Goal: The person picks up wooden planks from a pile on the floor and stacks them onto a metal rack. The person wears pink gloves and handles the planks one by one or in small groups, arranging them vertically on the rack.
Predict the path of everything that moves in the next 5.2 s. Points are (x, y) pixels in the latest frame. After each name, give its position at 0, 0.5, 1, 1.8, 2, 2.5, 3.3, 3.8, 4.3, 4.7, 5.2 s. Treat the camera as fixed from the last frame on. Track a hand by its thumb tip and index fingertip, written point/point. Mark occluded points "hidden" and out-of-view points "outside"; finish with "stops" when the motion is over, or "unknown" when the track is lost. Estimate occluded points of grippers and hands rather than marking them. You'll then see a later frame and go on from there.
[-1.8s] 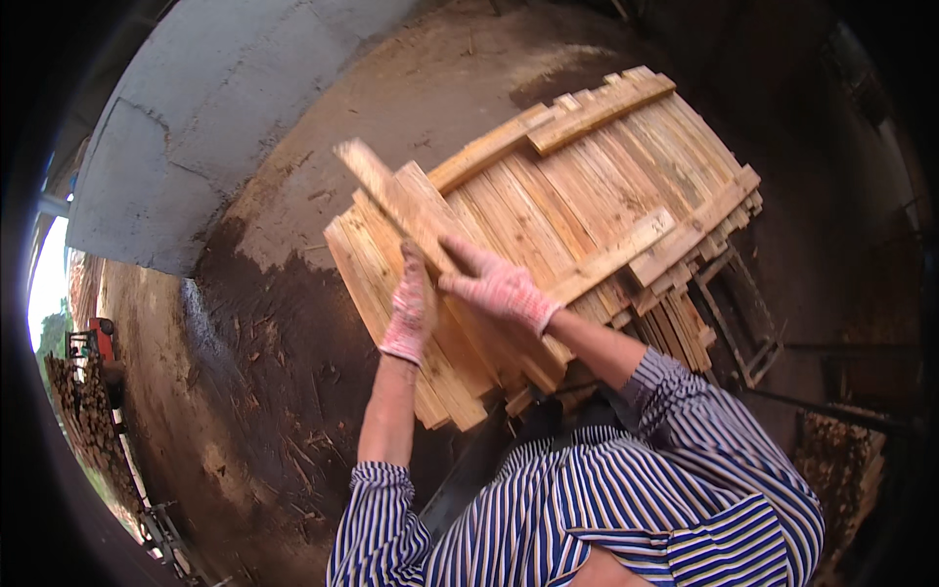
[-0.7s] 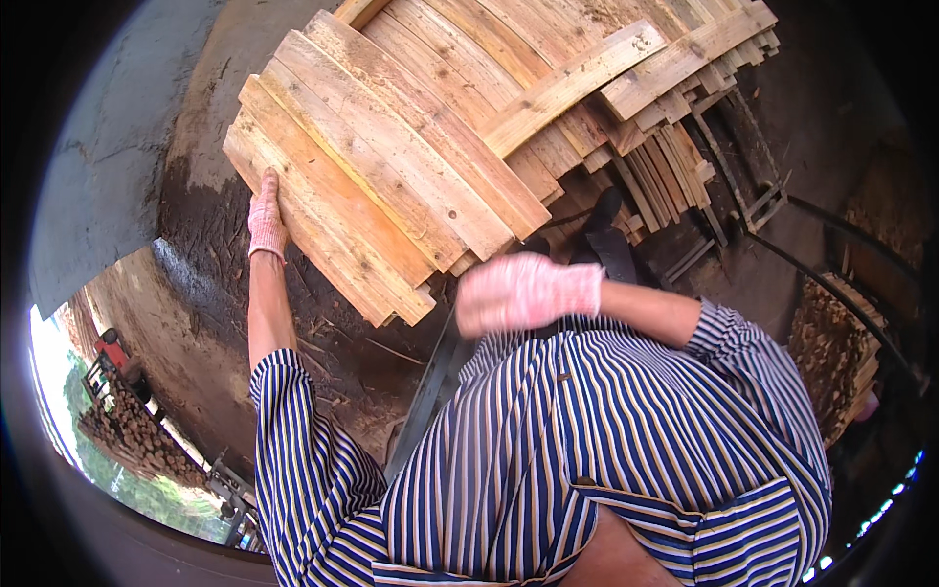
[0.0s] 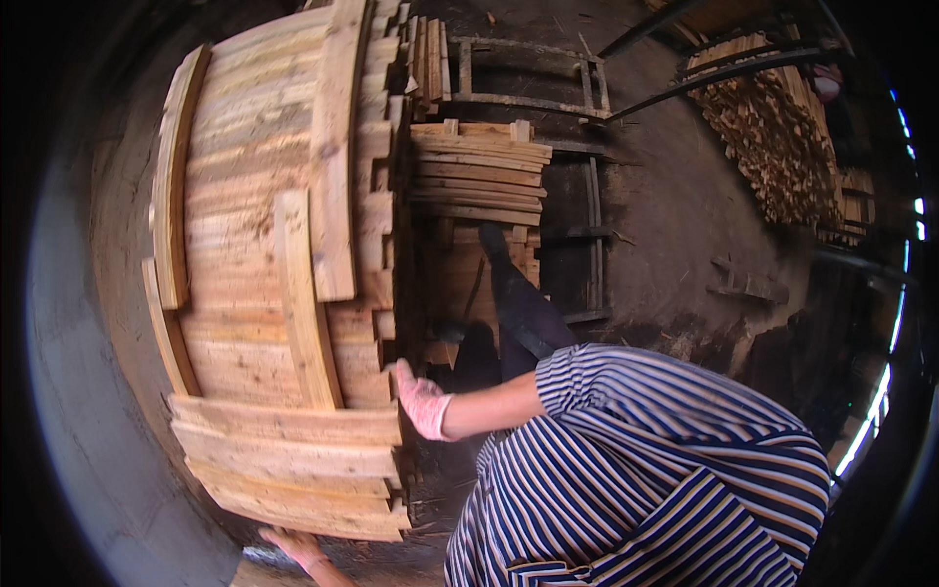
small bundle of wooden planks: (477, 201) (477, 201) (472, 207) (498, 236) (497, 243) (519, 216) (299, 436) (284, 447) (284, 436) (265, 374) (264, 391)
left hand: (268, 520)/(272, 504) (443, 348)/(443, 359) (455, 215)/(465, 229) (480, 215)/(488, 227) (479, 205)/(491, 216) (512, 199)/(510, 203) (283, 474)/(280, 435) (264, 468)/(258, 446) (236, 472)/(241, 438) (227, 390)/(200, 395) (233, 426)/(209, 410)
right hand: (398, 362)/(409, 375) (521, 244)/(532, 246) (537, 194)/(543, 198) (494, 231)/(498, 223) (484, 226)/(492, 234) (518, 212)/(522, 190) (288, 395)/(238, 356) (285, 490)/(247, 443) (265, 428)/(237, 392) (229, 392)/(209, 349) (364, 418)/(369, 409)

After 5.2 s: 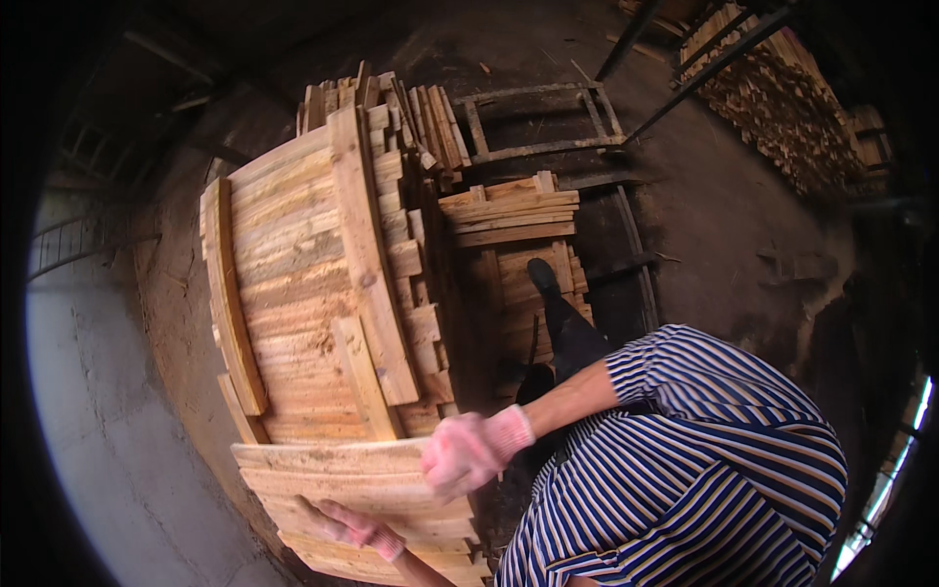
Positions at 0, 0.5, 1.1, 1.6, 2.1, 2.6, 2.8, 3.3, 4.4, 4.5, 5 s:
thick bundle of wooden planks: (508, 217) (508, 217) (502, 241) (543, 246) (553, 241) (435, 164) (348, 247) (360, 474) (367, 513) (370, 513) (361, 499)
left hand: (328, 508)/(302, 495) (516, 285)/(526, 291) (493, 246)/(505, 250) (525, 245)/(533, 252) (530, 225)/(536, 234) (479, 199)/(457, 190) (398, 294)/(393, 259) (356, 529)/(334, 504) (360, 562)/(348, 528) (360, 559)/(350, 527) (345, 515)/(338, 492)
right hand: (441, 493)/(445, 484) (546, 234)/(553, 228) (522, 237)/(523, 232) (549, 246)/(552, 245) (537, 221)/(536, 228) (510, 184)/(479, 116) (429, 252)/(356, 168) (304, 346)/(263, 310) (311, 349)/(265, 330) (314, 349)/(274, 328) (326, 495)/(298, 460)

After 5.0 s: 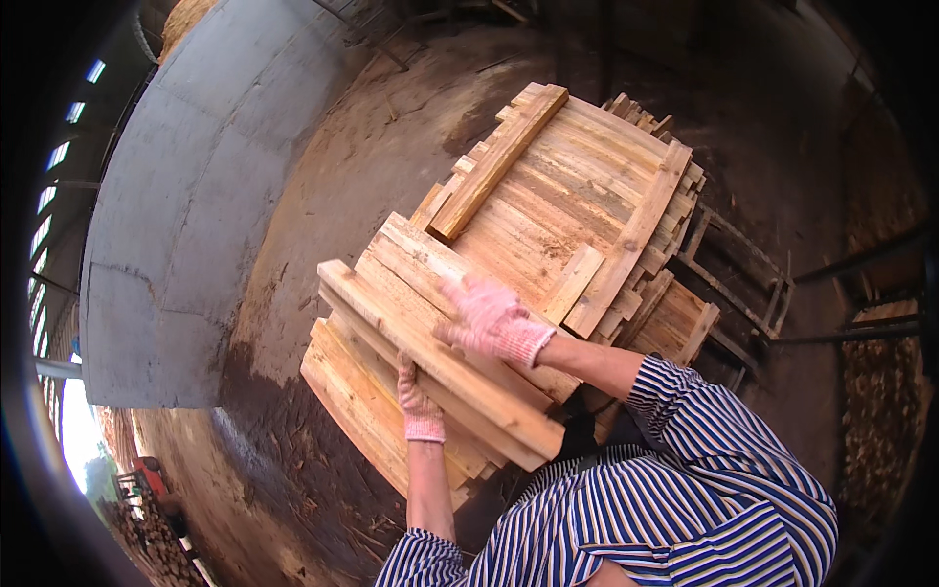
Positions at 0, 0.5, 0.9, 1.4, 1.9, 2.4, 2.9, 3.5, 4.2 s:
thick bundle of wooden planks: (448, 352) (473, 300) (477, 289) (488, 293) (489, 266) (517, 258) (513, 260) (513, 260) hidden
left hand: (411, 350)/(429, 331) (436, 285)/(458, 277) (427, 281)/(456, 275) (423, 286)/(461, 277) (436, 280)/(444, 262) (490, 259)/(455, 233) (479, 258)/(449, 232) (697, 256)/(694, 216) (676, 176)/(663, 187)
right hand: (453, 317)/(457, 276) (490, 272)/(485, 243) (470, 318)/(471, 266) (503, 273)/(500, 244) (481, 296)/(490, 246) (518, 242)/(519, 221) (592, 270)/(607, 234) (687, 308)/(695, 300) (729, 282)/(733, 283)

